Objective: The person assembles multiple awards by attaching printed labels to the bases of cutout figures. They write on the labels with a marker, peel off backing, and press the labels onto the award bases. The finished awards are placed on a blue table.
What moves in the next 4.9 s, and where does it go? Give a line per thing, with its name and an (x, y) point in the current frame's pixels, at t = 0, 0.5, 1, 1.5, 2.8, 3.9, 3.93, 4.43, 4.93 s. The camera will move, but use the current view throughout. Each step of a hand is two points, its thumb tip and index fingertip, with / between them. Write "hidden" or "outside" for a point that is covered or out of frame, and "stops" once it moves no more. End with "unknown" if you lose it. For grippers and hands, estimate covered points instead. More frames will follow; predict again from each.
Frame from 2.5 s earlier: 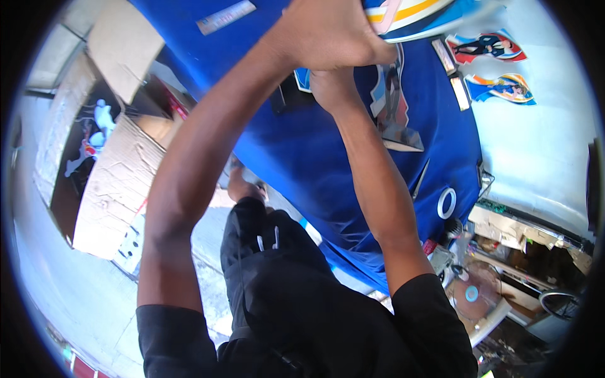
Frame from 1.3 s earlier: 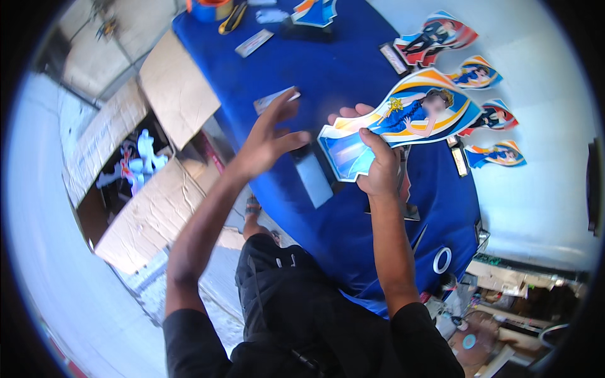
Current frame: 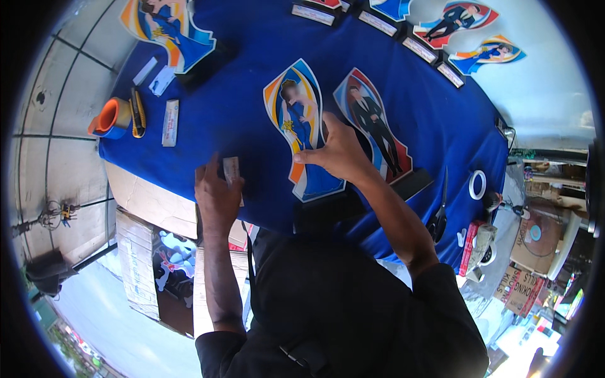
printed Female Lumina Star label: (232, 172) (304, 185) (314, 187) (315, 189) (297, 214) (335, 226) (334, 226) (332, 221) (330, 223)
left hand: (233, 178)/(220, 157) (300, 197)/(299, 177) (306, 193)/(304, 183) (307, 198)/(306, 187) (223, 222)/(218, 213) (305, 237)/(300, 241) (304, 236)/(300, 243) (306, 229)/(301, 237) (303, 229)/(298, 238)
right hand: (300, 157)/(311, 130) (318, 190)/(310, 170) (330, 195)/(319, 177) (327, 203)/(318, 178) (333, 215)/(338, 210) (363, 219)/(367, 203) (362, 219)/(367, 201) (361, 209)/(369, 178) (359, 214)/(367, 180)

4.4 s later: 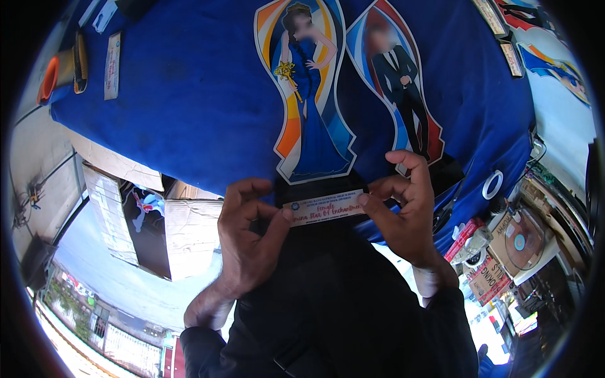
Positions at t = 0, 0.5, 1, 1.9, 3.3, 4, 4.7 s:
blue-gown woman cutout award: (308, 109) (308, 109) (308, 109) (308, 109) (250, 121) outside (507, 13)
printed Female Lumina Star label: (324, 208) (322, 210) (322, 210) (322, 210) (324, 186) (353, 157) hidden
left hand: (288, 213)/(281, 219) (285, 213)/(277, 222) (284, 213)/(277, 222) (284, 213)/(276, 222) (297, 213)/(282, 172) (309, 174)/(326, 166) (336, 63)/(389, 24)
right hand: (365, 196)/(387, 158) (361, 202)/(384, 160) (362, 199)/(387, 167) (362, 199)/(387, 167) (337, 203)/(376, 144) (368, 121)/(395, 66) (440, 29)/outside

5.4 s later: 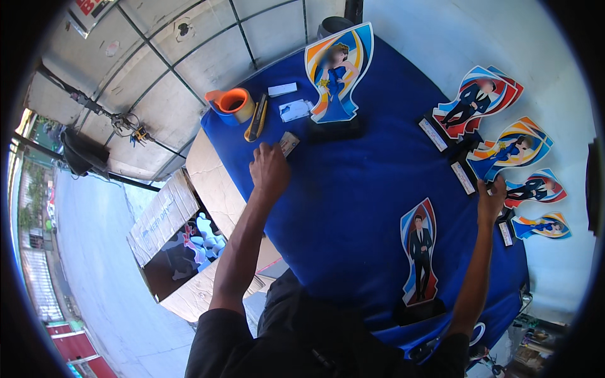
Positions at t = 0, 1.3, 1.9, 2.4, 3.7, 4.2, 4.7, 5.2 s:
blue-gown woman cutout award: (510, 153) (510, 176) stops
stack of printed labels: (286, 145) (345, 228) (344, 228) (343, 220) (329, 231) (330, 232) (324, 235) (321, 236)
left hand: (278, 161)/(274, 151) (346, 241)/(351, 229) (348, 246)/(352, 230) (342, 230)/(358, 224) (333, 235)/(338, 228) (333, 237)/(339, 226) (324, 241)/(330, 229) (324, 239)/(330, 229)
right hand: (483, 179)/(491, 175) (362, 236)/(366, 230) (367, 230)/(367, 229) (368, 230)/(368, 224) (355, 225)/(354, 225) (348, 236)/(353, 227) (354, 228)/(356, 222) (354, 225)/(352, 224)

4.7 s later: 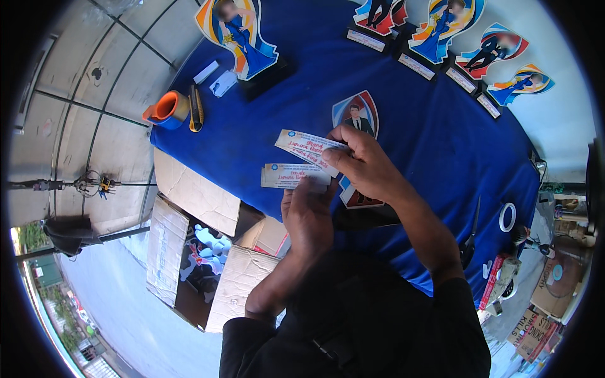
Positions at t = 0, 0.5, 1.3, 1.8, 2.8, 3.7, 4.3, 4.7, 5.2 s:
stack of printed labels: (297, 174) (295, 176) (295, 176) (294, 174) (294, 178) (296, 177) (293, 179) (291, 184) (281, 188)
pair of Grand Lumina labels: (308, 149) (307, 146) (304, 138) (302, 139) (310, 132) (308, 134) (302, 141) (307, 132) (303, 151)
left hand: (302, 181)/(303, 168) (302, 180)/(303, 168) (300, 181)/(300, 166) (296, 179)/(303, 167) (303, 181)/(302, 166) (308, 183)/(306, 167) (308, 182)/(304, 168) (303, 183)/(300, 169) (294, 187)/(290, 177)
right hand: (324, 154)/(325, 149) (323, 151)/(322, 152) (320, 148)/(319, 154) (314, 149)/(319, 158) (322, 142)/(322, 153) (323, 143)/(327, 154) (319, 149)/(323, 159) (322, 143)/(326, 153) (317, 157)/(323, 166)

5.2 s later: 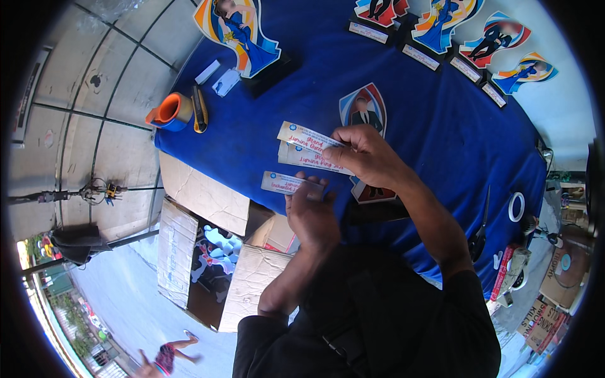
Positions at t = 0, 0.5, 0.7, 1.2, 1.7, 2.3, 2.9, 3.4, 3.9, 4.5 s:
stack of printed labels: (291, 185) (285, 177) (281, 176) (249, 155) (224, 161) (284, 161) (285, 165) stops
pair of Grand Lumina labels: (312, 147) (311, 161) (310, 166) (275, 146) (268, 136) stops
pair of Lumina Regal labels: hidden hidden hidden (322, 133) (339, 129) (297, 120) (295, 119) (291, 124) stops
left hand: (304, 184)/(300, 174) (293, 183)/(304, 165) (287, 179)/(302, 162) (263, 149)/(265, 147) (225, 163)/(230, 154) (300, 169)/(296, 154) (301, 173)/(292, 161) (300, 174)/(290, 163) (298, 175)/(286, 165) (299, 179)/(290, 168)
right hand: (327, 152)/(333, 162) (324, 164)/(330, 169) (324, 168)/(330, 171) (340, 150)/(339, 145) (360, 144)/(357, 140) (312, 162)/(319, 148) (313, 155)/(317, 145) (309, 159)/(314, 151) (307, 161)/(312, 153) (308, 157)/(314, 149)

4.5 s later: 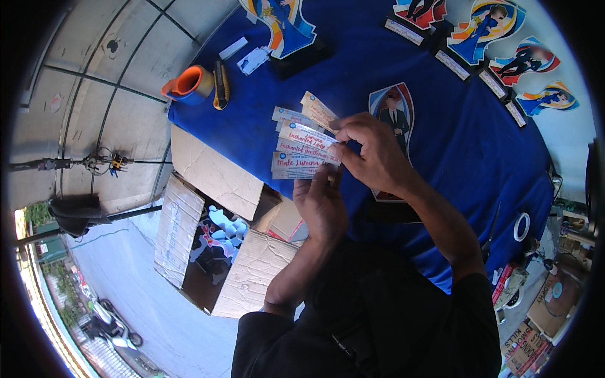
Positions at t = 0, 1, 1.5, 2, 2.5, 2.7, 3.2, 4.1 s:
stack of printed labels: (304, 155) (309, 160) (311, 156) (294, 153) (260, 123) (265, 122) (269, 121) (274, 122)
pair of Lumina Regal labels: (320, 111) (321, 115) (323, 109) (324, 115) (354, 118) (358, 118) (361, 119) (361, 208)
left hand: (322, 169)/(314, 157) (313, 171)/(313, 159) (310, 173)/(313, 158) (297, 157)/(294, 147) (261, 128)/(249, 122) (263, 131)/(250, 122) (262, 132)/(247, 117) (347, 200)/(352, 169)
right hand: (334, 148)/(342, 141) (335, 150)/(343, 143) (338, 143)/(346, 138) (343, 151)/(352, 146) (383, 132)/(403, 137) (387, 132)/(406, 137) (391, 131)/(408, 135) (382, 185)/(387, 185)

